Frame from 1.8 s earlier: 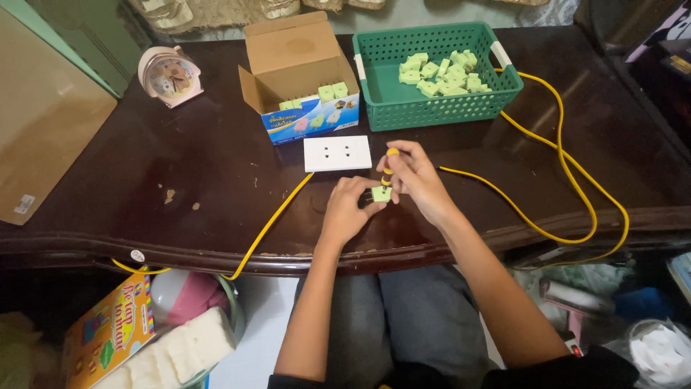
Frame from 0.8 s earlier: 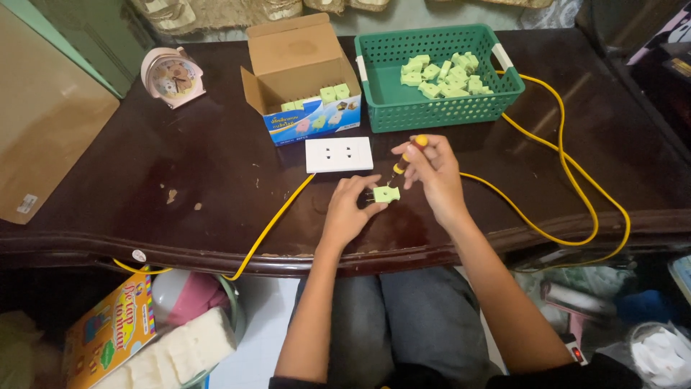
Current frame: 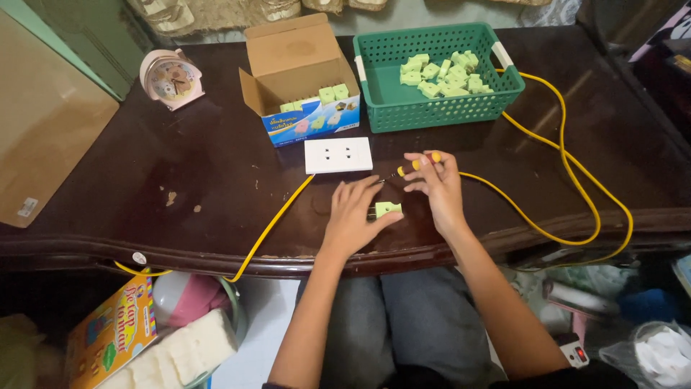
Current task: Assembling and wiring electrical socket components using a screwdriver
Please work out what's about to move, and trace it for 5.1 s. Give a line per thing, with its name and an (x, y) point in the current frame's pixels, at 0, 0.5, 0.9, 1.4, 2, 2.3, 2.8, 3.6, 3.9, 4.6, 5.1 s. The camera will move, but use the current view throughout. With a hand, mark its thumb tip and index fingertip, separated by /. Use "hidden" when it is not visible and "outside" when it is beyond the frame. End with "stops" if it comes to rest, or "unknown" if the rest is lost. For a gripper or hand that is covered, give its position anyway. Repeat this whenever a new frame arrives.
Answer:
red and yellow screwdriver: (412, 166) (426, 168) (425, 172) (422, 175) (419, 178) (420, 179) (418, 181) (409, 190) (410, 189) (411, 190) (408, 182)
light green plug shell half: (388, 207) (387, 207) (388, 208) (387, 189) (392, 197) stops
left hand: (402, 216)/(381, 185) (404, 216)/(381, 179) (390, 224)/(385, 201) (386, 198)/(384, 187) (395, 206)/(388, 195) (383, 193)/(377, 187) (376, 193)/(371, 196) (379, 175)/(374, 166) (384, 178)/(379, 168) stops
right hand: (424, 156)/(425, 151) (428, 176)/(435, 175) (422, 185)/(433, 165) (420, 189)/(426, 168) (415, 191)/(422, 169) (415, 181)/(414, 169) (414, 179)/(411, 169) (399, 191)/(398, 184) (400, 189)/(398, 181) (399, 194)/(406, 183) (397, 186)/(403, 178)

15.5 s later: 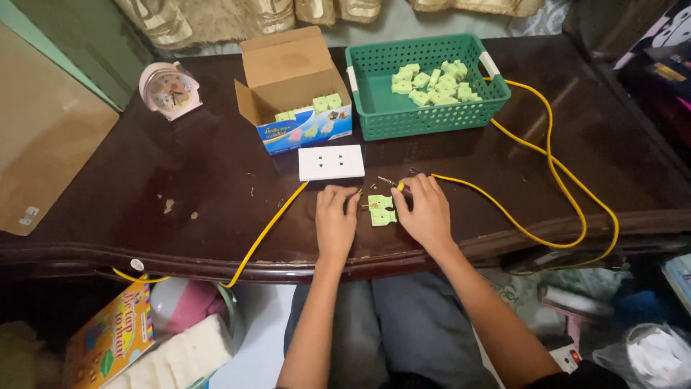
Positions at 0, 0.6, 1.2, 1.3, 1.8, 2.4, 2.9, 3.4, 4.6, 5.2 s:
brass plug pin: (369, 206) (366, 190) (370, 179) (368, 178) (369, 179) stops
left hand: (356, 197)/(355, 194) (362, 192)/(360, 195) (370, 185)/(365, 176) (368, 184)/(364, 175) (372, 186)/(367, 178) (374, 188)/(370, 181) stops

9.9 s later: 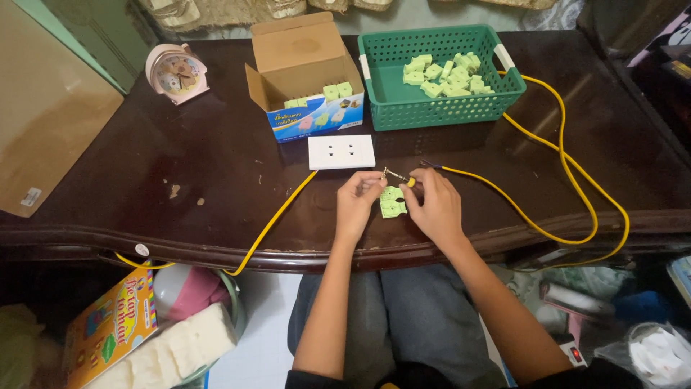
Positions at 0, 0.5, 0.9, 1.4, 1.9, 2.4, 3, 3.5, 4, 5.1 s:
red and yellow screwdriver: (412, 183) (413, 179) (412, 181) (413, 180) (432, 166) (460, 149) (473, 153) stops
brass plug pin: (384, 172) (385, 172) (385, 172) (385, 172) (382, 170) (374, 172) (377, 177) (380, 181) (379, 183) (373, 188)
yellow electrical cable: (498, 189) (498, 189) (498, 189) (498, 189) (498, 189) (498, 189) (512, 213) (504, 233) (511, 238) (513, 241)
left hand: (386, 183)/(382, 174) (385, 183)/(382, 175) (385, 183)/(382, 174) (386, 183)/(382, 174) (380, 180)/(378, 171) (372, 178)/(373, 174) (375, 183)/(369, 169) (379, 187)/(374, 170) (374, 189)/(370, 174) (366, 188)/(367, 177)
right hand: (401, 188)/(412, 178) (408, 180)/(410, 177) (402, 184)/(411, 177) (406, 182)/(412, 179) (427, 170)/(432, 161) (455, 150)/(461, 146) (441, 173)/(444, 170) (414, 186)/(416, 182) (418, 184)/(418, 179) (412, 189)/(410, 183)

